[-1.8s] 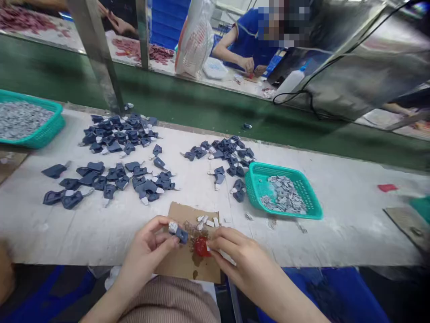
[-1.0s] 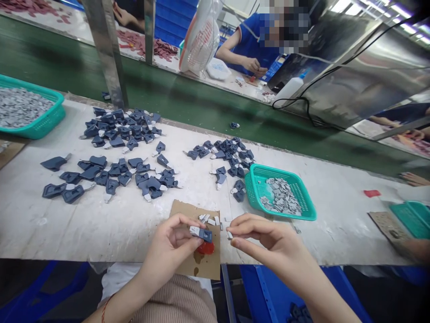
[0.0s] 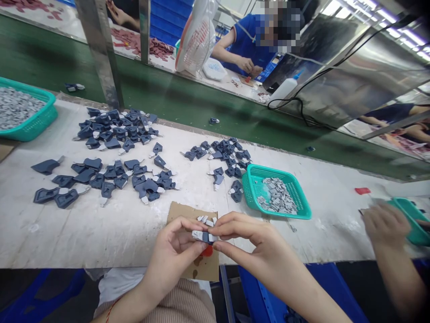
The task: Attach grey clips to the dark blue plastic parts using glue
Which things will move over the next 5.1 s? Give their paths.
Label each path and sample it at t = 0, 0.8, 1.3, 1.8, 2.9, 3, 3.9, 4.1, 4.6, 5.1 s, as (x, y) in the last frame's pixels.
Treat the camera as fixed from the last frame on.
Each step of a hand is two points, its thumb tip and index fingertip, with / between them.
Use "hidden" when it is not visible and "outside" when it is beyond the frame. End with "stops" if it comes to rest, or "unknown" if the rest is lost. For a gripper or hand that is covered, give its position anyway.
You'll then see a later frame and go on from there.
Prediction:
dark blue plastic part with grey tip: (205, 237) (204, 232) (178, 193) (161, 117) hidden hidden (106, 95) stops
dark blue plastic part with grey tip: (214, 120) (214, 120) (214, 120) (214, 120) (214, 120) (214, 120) (233, 80) (258, 95) (211, 169) (179, 221)
left hand: (209, 240)/(201, 233) (216, 228)/(208, 225) (203, 178)/(199, 175) (180, 115)/(174, 112) (157, 110)/(153, 107) (158, 112)/(156, 110) (182, 104)/(182, 104) (196, 120)/(200, 122) (212, 174)/(202, 172) (183, 222)/(178, 218)
right hand: (215, 239)/(207, 239) (217, 213)/(199, 212) (278, 185)/(270, 182) (269, 179)/(264, 182) (271, 194)/(266, 196) (271, 194)/(266, 196) (273, 193)/(268, 194) (273, 192)/(270, 195) (235, 231)/(228, 232) unknown

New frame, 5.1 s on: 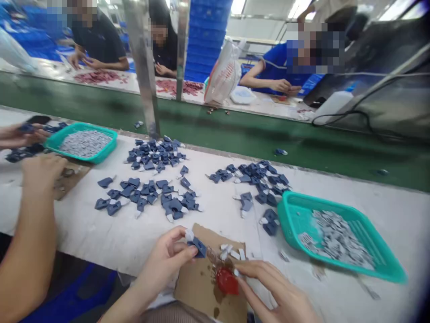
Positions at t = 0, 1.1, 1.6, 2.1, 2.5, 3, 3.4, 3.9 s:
dark blue plastic part with grey tip: (197, 245) (218, 275) (214, 273) (217, 271) (225, 260) (209, 151) (200, 131) hidden
dark blue plastic part with grey tip: (281, 152) (281, 152) (281, 152) (281, 152) (281, 152) (281, 152) (281, 152) (228, 131)
left hand: (201, 247)/(197, 242) (220, 279)/(220, 271) (221, 281)/(221, 270) (224, 281)/(222, 270) (234, 269)/(231, 261) (210, 153)/(211, 154) (202, 139)/(200, 135) (212, 141)/(211, 137)

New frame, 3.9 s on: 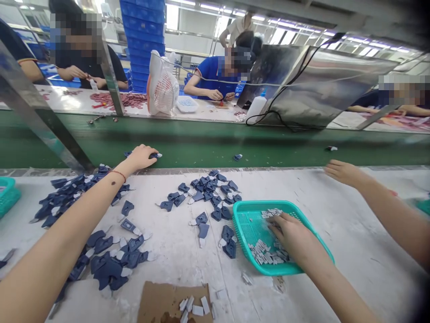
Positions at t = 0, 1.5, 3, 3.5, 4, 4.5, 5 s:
dark blue plastic part with grey tip: (155, 155) (150, 310) outside outside outside outside outside
small grey clip: hidden hidden (255, 233) outside outside outside outside
left hand: (158, 158)/(157, 153) (161, 280)/(157, 266) outside/(141, 307) outside outside outside outside
right hand: (271, 221)/(266, 223) (259, 236)/(256, 232) (256, 235)/(257, 235) outside outside outside outside

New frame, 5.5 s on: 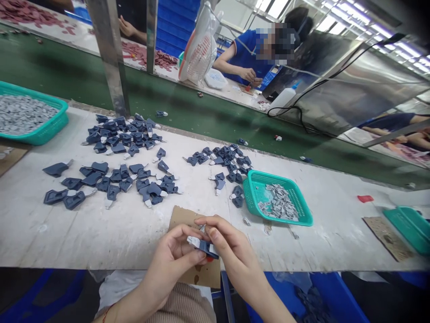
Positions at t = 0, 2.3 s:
dark blue plastic part with grey tip: (204, 247) (169, 105)
left hand: (208, 248)/(201, 240) (176, 100)/(172, 99)

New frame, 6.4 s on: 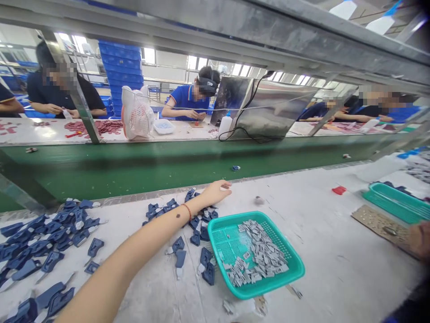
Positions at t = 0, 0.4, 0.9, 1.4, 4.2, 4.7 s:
dark blue plastic part with grey tip: (235, 168) (235, 168) (235, 168) (235, 168) (141, 192) outside
grey and dark red plastic piece: (258, 200) (288, 199) stops
left hand: (233, 191)/(234, 189) (180, 203)/(185, 202) (135, 265)/(146, 255) outside (141, 184)/(148, 183) outside/(112, 306)

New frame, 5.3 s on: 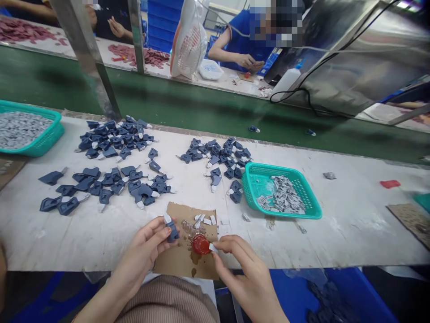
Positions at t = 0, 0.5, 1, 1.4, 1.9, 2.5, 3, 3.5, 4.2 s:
dark blue plastic part with grey tip: (171, 230) (169, 234) (172, 236) (188, 238) (193, 238) (194, 239) (192, 236) (193, 237) (195, 233)
small grey clip: (212, 247) (206, 245) (205, 244) (210, 242) (198, 240) (197, 240) (193, 236) (194, 235) hidden
left hand: (170, 224)/(174, 217) (172, 230)/(176, 223) (171, 228)/(176, 223) (185, 233)/(187, 231) (190, 235)/(192, 230) (188, 234)/(190, 228) (190, 231)/(190, 226) (189, 232)/(189, 226) (195, 228)/(196, 223)
right hand: (219, 251)/(216, 250) (211, 250)/(206, 251) (210, 249)/(206, 249) (215, 245)/(213, 248) (204, 243)/(199, 243) (203, 243)/(196, 237) (207, 249)/(192, 242) (209, 250)/(193, 239) (210, 254)/(194, 219)

